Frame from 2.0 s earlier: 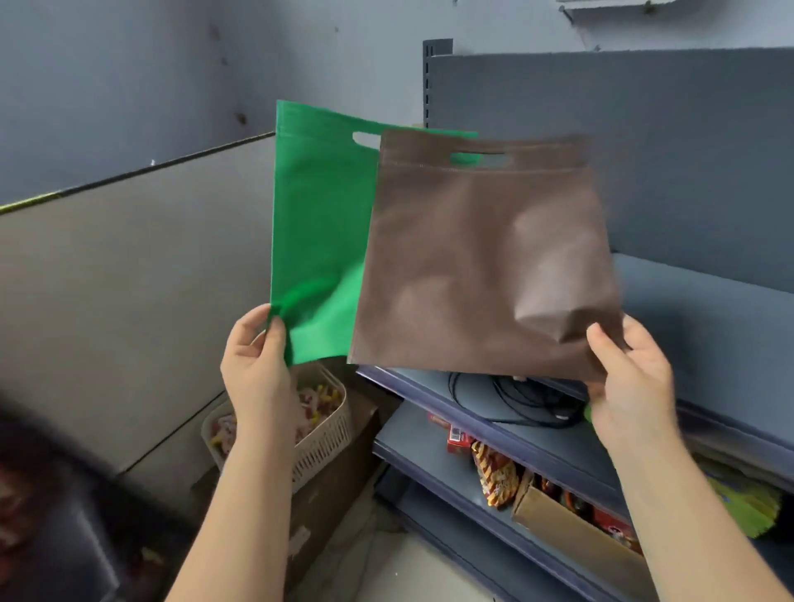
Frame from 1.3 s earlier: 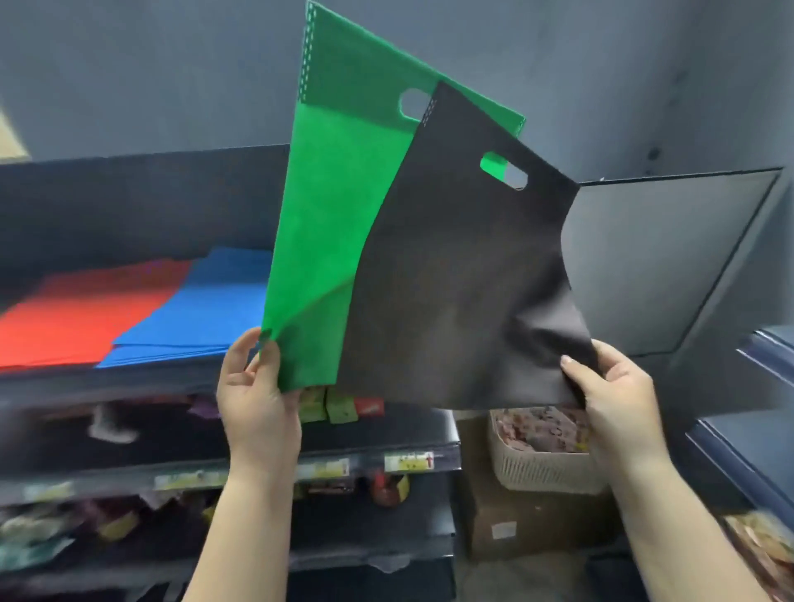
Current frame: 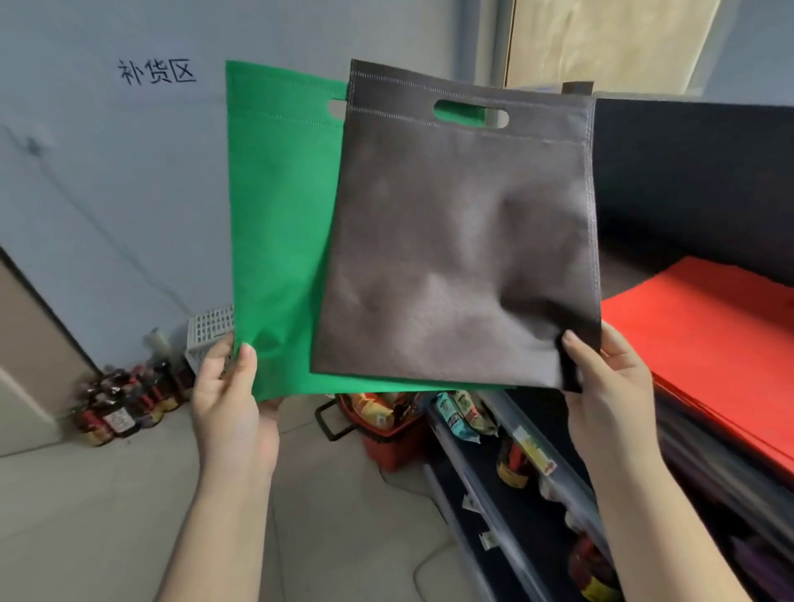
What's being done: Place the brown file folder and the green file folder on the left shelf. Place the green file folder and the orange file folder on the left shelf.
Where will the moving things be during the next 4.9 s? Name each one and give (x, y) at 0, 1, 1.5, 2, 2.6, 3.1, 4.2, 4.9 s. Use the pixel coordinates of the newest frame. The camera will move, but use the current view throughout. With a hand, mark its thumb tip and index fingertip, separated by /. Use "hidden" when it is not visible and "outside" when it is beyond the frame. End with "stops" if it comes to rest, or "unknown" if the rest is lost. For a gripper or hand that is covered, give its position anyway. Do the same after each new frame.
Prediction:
green file folder bag: (304, 233) (351, 177) (450, 174) (491, 230) (475, 218) (475, 218) hidden hidden
brown file folder bag: (462, 233) (426, 174) (494, 146) (495, 163) (506, 228) (512, 233) hidden hidden
left hand: (247, 347)/(245, 325) (296, 214)/(293, 200) (383, 186)/(383, 176) (427, 203)/(431, 199) (471, 245)/(484, 239) (531, 280)/(551, 272) unknown
right hand: (560, 335)/(561, 309) (469, 236)/(477, 214) (539, 204)/(552, 183) (549, 225)/(553, 200) (564, 280)/(594, 272) (582, 294)/(605, 294) unknown

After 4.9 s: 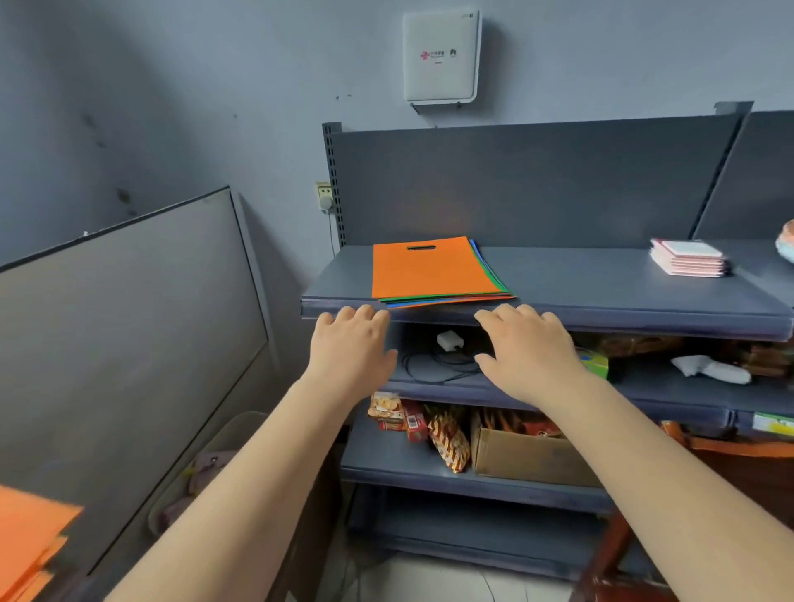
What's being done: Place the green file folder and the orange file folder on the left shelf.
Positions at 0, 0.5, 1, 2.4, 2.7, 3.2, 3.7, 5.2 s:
orange file folder bag: (431, 268) (431, 268) (440, 273) (438, 230) (396, 233) (181, 331) outside hidden
green file folder bag: hidden hidden (380, 260) (354, 233) (294, 236) outside hidden hidden
left hand: (396, 343)/(384, 310) (405, 290)/(399, 282) (413, 288)/(414, 285) (325, 262)/(328, 256) (265, 293)/(275, 285) outside unknown
right hand: (471, 346)/(476, 307) (473, 292)/(483, 284) (484, 290)/(497, 285) (502, 254)/(499, 242) (472, 266)/(468, 252) (325, 333)/(318, 324) outside unknown

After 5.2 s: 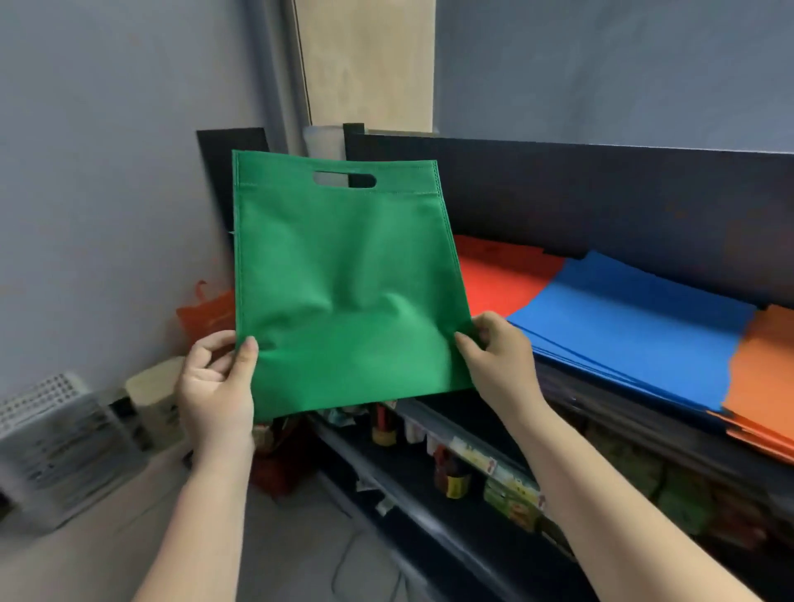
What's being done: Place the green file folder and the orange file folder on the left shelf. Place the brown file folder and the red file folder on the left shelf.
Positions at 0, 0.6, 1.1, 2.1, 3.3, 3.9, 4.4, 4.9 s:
green file folder bag: (350, 283) (255, 229) (267, 214) (297, 229) hidden hidden hidden hidden
left hand: (248, 338)/(237, 337) (180, 277)/(163, 256) (201, 234)/(193, 221) (260, 229)/(259, 223) (500, 364)/(536, 332) outside unknown
right hand: (456, 336)/(461, 339) (309, 261)/(299, 260) (303, 234)/(306, 240) (316, 239)/(318, 242) (516, 435)/(580, 429) unknown

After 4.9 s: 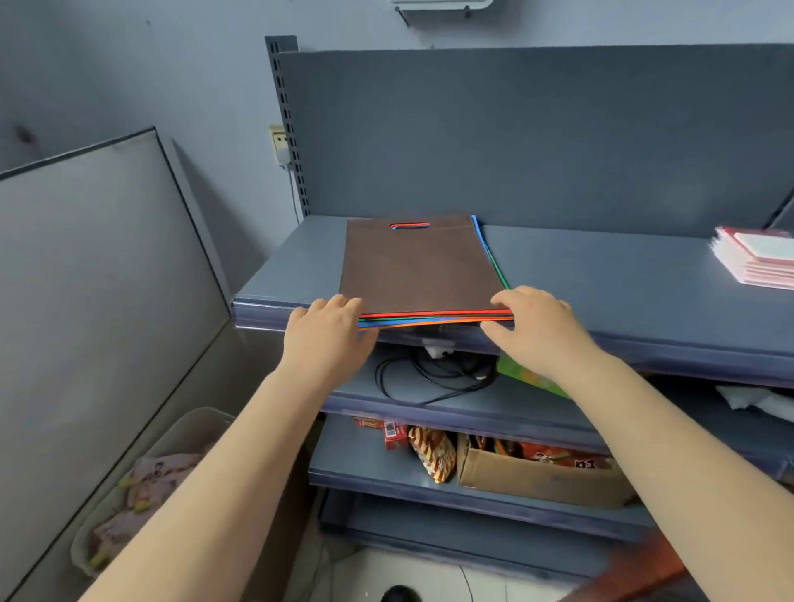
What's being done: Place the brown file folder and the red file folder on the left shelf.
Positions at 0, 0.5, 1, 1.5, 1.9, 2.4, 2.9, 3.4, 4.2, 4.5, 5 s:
brown file folder bag: (419, 264) (428, 267) (466, 257) (458, 251) (411, 242) (201, 298) hidden hidden hidden hidden hidden
red file folder bag: hidden (354, 229) (354, 229) (356, 240) (290, 232) outside hidden hidden hidden hidden hidden
left hand: (374, 322)/(359, 308) (399, 302)/(393, 295) (370, 295)/(343, 293) (337, 276)/(338, 274) (269, 293)/(282, 287) outside unknown
right hand: (481, 316)/(489, 294) (490, 294)/(511, 291) (542, 278)/(542, 278) (542, 271)/(535, 254) (507, 284)/(504, 268) (381, 348)/(372, 327) unknown

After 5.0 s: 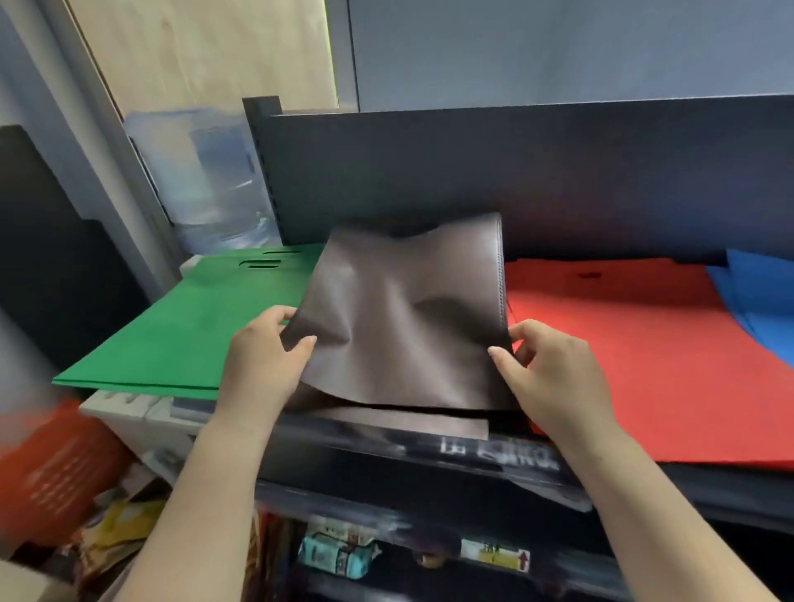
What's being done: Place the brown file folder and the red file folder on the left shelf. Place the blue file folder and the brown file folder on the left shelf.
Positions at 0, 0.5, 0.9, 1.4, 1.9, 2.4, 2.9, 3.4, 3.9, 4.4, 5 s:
brown file folder bag: (407, 317) (415, 337) stops
left hand: (310, 334)/(298, 313) (401, 321)/(388, 293) outside outside unknown
right hand: (491, 342)/(498, 338) (541, 329)/(557, 303) outside unknown

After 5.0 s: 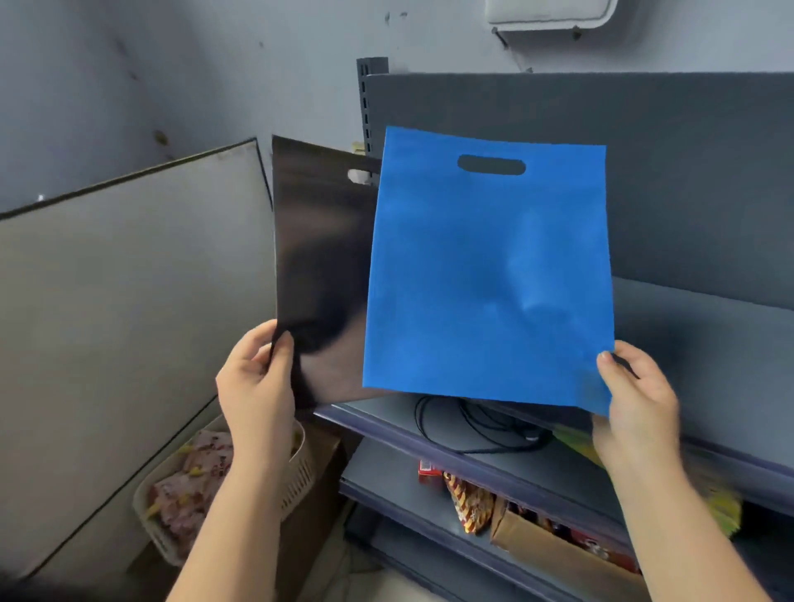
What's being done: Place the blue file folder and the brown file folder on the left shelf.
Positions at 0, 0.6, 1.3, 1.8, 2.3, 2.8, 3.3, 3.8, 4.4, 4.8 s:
blue file folder bag: (491, 267) (95, 311) hidden hidden hidden hidden hidden hidden hidden hidden
right hand: (601, 354)/(602, 341) (277, 418)/(266, 410) unknown

